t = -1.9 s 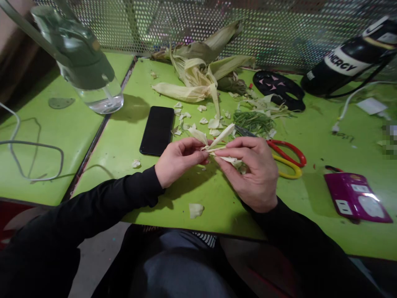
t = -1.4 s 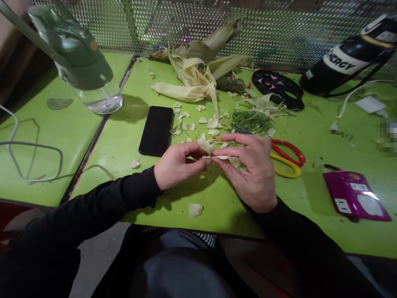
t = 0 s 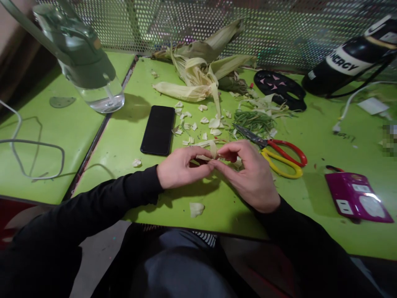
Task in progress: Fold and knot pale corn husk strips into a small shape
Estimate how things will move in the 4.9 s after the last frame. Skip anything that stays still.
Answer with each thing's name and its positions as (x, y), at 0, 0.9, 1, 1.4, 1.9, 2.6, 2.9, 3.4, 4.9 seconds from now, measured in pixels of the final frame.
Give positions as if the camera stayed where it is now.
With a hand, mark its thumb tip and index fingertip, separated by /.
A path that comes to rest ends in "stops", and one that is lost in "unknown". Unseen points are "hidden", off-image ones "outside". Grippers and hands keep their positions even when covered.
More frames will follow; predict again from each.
knotted pale corn husk strips: (213, 155) (210, 161) (210, 161) (208, 158) (208, 156) (209, 159) (208, 162) (211, 161) (214, 154)
left hand: (214, 166)/(215, 165) (212, 159)/(212, 167) (211, 158)/(210, 166) (209, 156)/(210, 164) (208, 158)/(214, 160) (209, 151)/(208, 162) (209, 154)/(209, 165) (210, 161)/(213, 162) (216, 163)/(216, 160)
right hand: (212, 159)/(214, 151) (217, 159)/(203, 152) (214, 161)/(199, 150) (214, 159)/(207, 157) (217, 159)/(210, 159) (216, 164)/(218, 166) (216, 165)/(216, 167) (220, 162)/(222, 166) (218, 162)/(218, 161)

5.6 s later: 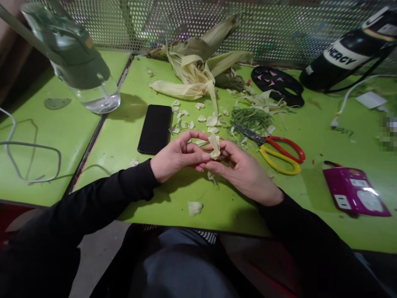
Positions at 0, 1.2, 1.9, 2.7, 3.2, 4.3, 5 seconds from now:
knotted pale corn husk strips: (214, 152) (214, 151) (212, 155) (210, 156) (210, 147) (213, 164) (210, 157)
left hand: (213, 157)/(207, 141) (212, 158)/(207, 156) (210, 153)/(208, 152) (221, 166)/(215, 153) (212, 152)/(207, 149) (212, 167)/(212, 172) (207, 157)/(211, 162)
right hand: (205, 162)/(206, 153) (214, 154)/(206, 148) (217, 151)/(216, 150) (214, 148)/(214, 143) (217, 149)/(220, 136) (210, 154)/(212, 156) (223, 139)/(214, 142)

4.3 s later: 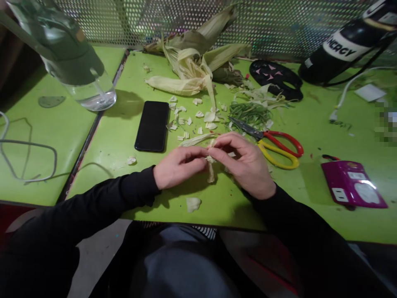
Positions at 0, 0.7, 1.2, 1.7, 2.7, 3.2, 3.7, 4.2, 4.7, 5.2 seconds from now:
knotted pale corn husk strips: (210, 159) (207, 153) (204, 146) (204, 148) (210, 157) (212, 162) (205, 145) (207, 149) (208, 148) (205, 148)
left hand: (210, 163)/(210, 168) (205, 153)/(209, 158) (205, 153)/(203, 147) (200, 148)/(201, 149) (210, 164)/(210, 164) (209, 169)/(213, 168) (207, 152)/(201, 152) (206, 154)/(201, 155) (201, 150)/(206, 149) (204, 151)/(203, 150)
right hand: (207, 149)/(210, 151) (220, 133)/(212, 137) (204, 149)/(207, 152) (207, 151)/(211, 157) (210, 148)/(215, 153) (211, 147)/(214, 152) (208, 148)/(208, 148) (207, 151)/(208, 154) (211, 146)/(213, 156) (209, 149)/(207, 147)

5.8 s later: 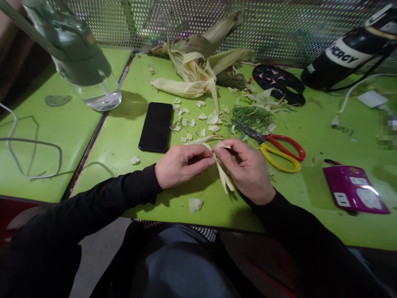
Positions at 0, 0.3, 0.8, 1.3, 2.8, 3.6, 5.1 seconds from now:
knotted pale corn husk strips: (215, 157) (206, 142) (209, 145) (210, 146) (208, 144) (207, 146) (205, 150)
left hand: (216, 161)/(210, 165) (209, 147)/(205, 148) (216, 149)/(206, 152) (208, 150)/(209, 148) (211, 145)/(211, 143) (212, 148)/(208, 143) (206, 148)/(209, 146)
right hand: (215, 148)/(215, 152) (210, 152)/(213, 151) (215, 155)/(213, 160) (214, 151)/(212, 153) (207, 159)/(204, 154) (217, 149)/(212, 144) (206, 168)/(200, 166)

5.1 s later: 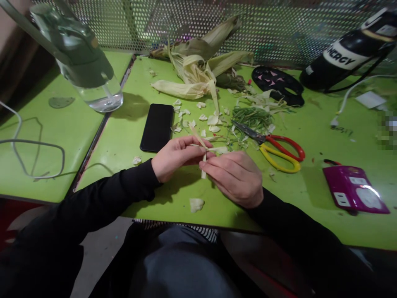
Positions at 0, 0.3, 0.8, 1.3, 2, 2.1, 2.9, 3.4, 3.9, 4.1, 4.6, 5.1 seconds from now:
left hand: (207, 148)/(210, 146) (206, 143)/(208, 143) (202, 143)/(214, 143) (208, 150)/(210, 144) (208, 154)/(209, 149) (208, 153)/(209, 149) (209, 147)/(208, 149) (210, 156)/(207, 154) (202, 144)/(204, 141) (206, 149)/(206, 144) (207, 153)/(204, 147) (199, 139)/(207, 142)
right hand: (207, 168)/(201, 166) (210, 162)/(204, 161) (222, 154)/(216, 146) (212, 157)/(208, 154) (212, 153)/(211, 154) (212, 153)/(212, 154) (226, 143)/(224, 139) (212, 153)/(216, 153) (214, 150)/(220, 137) (210, 153)/(211, 150) (211, 156)/(207, 156) (215, 150)/(213, 143)

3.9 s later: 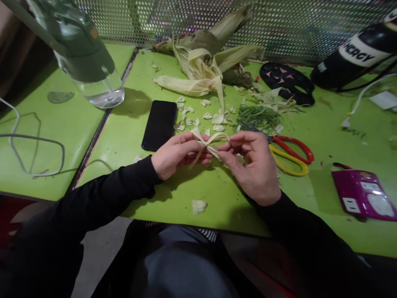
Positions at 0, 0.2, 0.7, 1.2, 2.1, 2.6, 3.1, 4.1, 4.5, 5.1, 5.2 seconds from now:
knotted pale corn husk strips: (207, 145) (210, 146) (209, 148) (208, 144) (213, 150) (206, 139) (209, 142) (216, 148) (216, 147) (207, 155) (211, 152)
left hand: (207, 145)/(209, 141) (211, 150)/(211, 144) (212, 154)/(209, 148) (204, 139)/(212, 142) (217, 157)/(214, 148) (206, 142)/(203, 138) (211, 147)/(206, 141) (221, 157)/(212, 150) (222, 154)/(213, 152) (216, 164)/(213, 160) (218, 161)/(215, 160)
right hand: (219, 151)/(227, 137) (215, 154)/(216, 151) (216, 158)/(212, 157) (220, 151)/(218, 144) (217, 153)/(218, 151) (215, 152)/(216, 147) (213, 161)/(209, 160) (219, 152)/(222, 151) (218, 152)/(217, 148) (214, 158)/(209, 154) (216, 156)/(212, 147)

